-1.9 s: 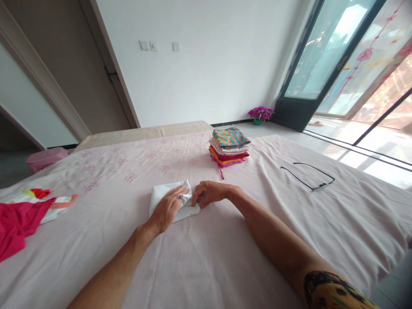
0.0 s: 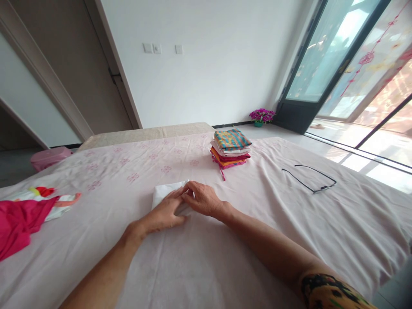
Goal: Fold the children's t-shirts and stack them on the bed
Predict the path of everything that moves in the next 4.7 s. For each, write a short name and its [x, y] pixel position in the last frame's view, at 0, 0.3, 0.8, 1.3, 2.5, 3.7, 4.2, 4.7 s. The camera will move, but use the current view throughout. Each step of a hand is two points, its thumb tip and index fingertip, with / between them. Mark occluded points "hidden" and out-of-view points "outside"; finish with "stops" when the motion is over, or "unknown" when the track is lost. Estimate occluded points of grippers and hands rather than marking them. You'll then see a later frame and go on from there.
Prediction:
white t-shirt: [173, 197] [179, 204] [174, 202] [173, 202] [168, 201] stops
left hand: [185, 213]/[193, 191] [180, 201]/[182, 188] [169, 207]/[166, 189] [144, 199]/[146, 188] [148, 228]/[149, 221] [151, 220]/[154, 213] [147, 227]/[151, 225] [132, 228]/[148, 224]
right hand: [186, 195]/[186, 193] [186, 199]/[185, 192] [186, 200]/[189, 187] [184, 198]/[191, 186] [162, 215]/[160, 220] [161, 216]/[159, 219] [172, 219]/[162, 221] [174, 222]/[158, 223]

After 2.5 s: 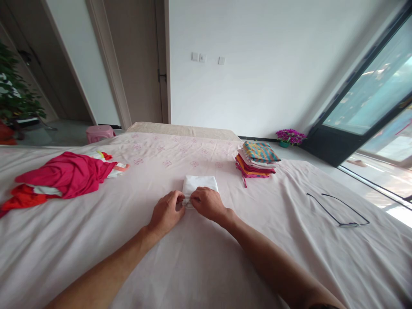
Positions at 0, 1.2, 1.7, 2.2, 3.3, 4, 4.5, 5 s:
white t-shirt: [200, 189] [202, 189] [201, 189] [201, 190] [200, 195] [204, 192] [201, 192] [235, 158]
left hand: [182, 205]/[184, 200] [185, 200]/[188, 196] [181, 204]/[185, 204] [173, 201]/[184, 202] [197, 191]/[198, 180] [192, 191]/[193, 181] [187, 186]/[187, 177] [185, 186]/[184, 178]
right hand: [195, 199]/[192, 203] [193, 199]/[191, 201] [200, 204]/[192, 204] [202, 208]/[189, 204] [201, 194]/[200, 182] [211, 187]/[216, 188] [211, 184]/[212, 186] [244, 148]/[245, 151]

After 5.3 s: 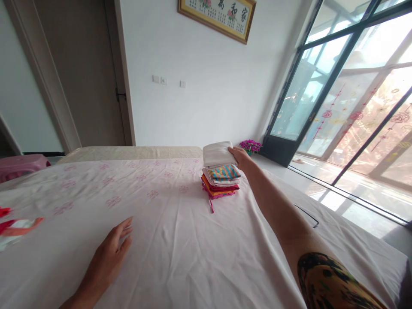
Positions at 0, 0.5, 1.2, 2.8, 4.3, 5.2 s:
white t-shirt: [219, 154] [220, 163] [217, 169] [218, 166] [218, 166] [223, 166]
left hand: [130, 235]/[131, 221] [130, 235]/[131, 221] [131, 234]/[133, 221] [133, 236]/[139, 229] [133, 235]/[140, 231] [123, 236]/[135, 226]
right hand: [225, 148]/[228, 152] [227, 158]/[227, 160] [215, 166]/[212, 162] [225, 172]/[218, 167] [216, 161]/[214, 156] [178, 210]/[175, 197]

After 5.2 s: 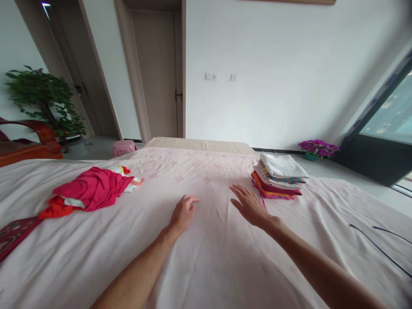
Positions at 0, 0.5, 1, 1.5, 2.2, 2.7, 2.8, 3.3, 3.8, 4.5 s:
pink-red cartoon t-shirt: [95, 187] [95, 187] [160, 199] [211, 209] [210, 210] [209, 211] [210, 210] [220, 212] [216, 231] [211, 230]
left hand: [191, 206]/[198, 201] [131, 195]/[131, 192] unknown
right hand: [234, 198]/[230, 186] [225, 211]/[222, 201] [226, 212]/[223, 202] [229, 211]/[224, 205] [230, 215]/[225, 206] [226, 218]/[225, 211] [229, 216]/[226, 211] [241, 201]/[241, 203] [216, 238]/[211, 234] [216, 225]/[218, 227]

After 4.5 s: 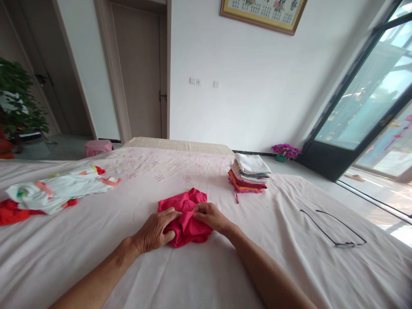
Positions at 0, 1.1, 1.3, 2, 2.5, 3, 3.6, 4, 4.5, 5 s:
pink-red cartoon t-shirt: [185, 218] [182, 220] [182, 219] [182, 219] [181, 220] [179, 211] [175, 212] [171, 221] [167, 219] [165, 195]
left hand: [170, 229]/[182, 217] [174, 215]/[181, 203] [180, 226]/[187, 214] [180, 217]/[183, 212] [177, 209]/[179, 212] unknown
right hand: [192, 215]/[194, 217] [190, 216]/[184, 217] [188, 220]/[183, 220] [190, 215]/[188, 217] [190, 218]/[190, 214] [200, 205]/[205, 210] [211, 195]/[210, 197] [221, 197]/[214, 195] [230, 187]/[226, 190] [218, 169]/[216, 170]

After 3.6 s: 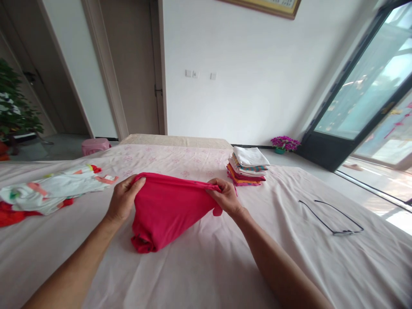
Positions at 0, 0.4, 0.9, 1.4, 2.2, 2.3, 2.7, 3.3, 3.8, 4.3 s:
pink-red cartoon t-shirt: [171, 209] [167, 217] [161, 216] [161, 192] [174, 186] [173, 186] [173, 199] [174, 204] stops
left hand: [146, 180]/[145, 185] [153, 203]/[156, 198] [117, 217]/[122, 206] [129, 158]/[120, 157] [115, 207]/[127, 201] [111, 208]/[125, 201] [95, 233]/[97, 231] [142, 183]/[140, 185] [142, 173]/[138, 172] unknown
right hand: [208, 190]/[207, 191] [219, 191]/[212, 189] [227, 181]/[223, 184] [216, 163]/[213, 164] [231, 199]/[223, 201] [232, 200]/[224, 202] [230, 210]/[226, 212] [205, 169]/[204, 166] [200, 173]/[200, 171] [197, 173]/[194, 173]

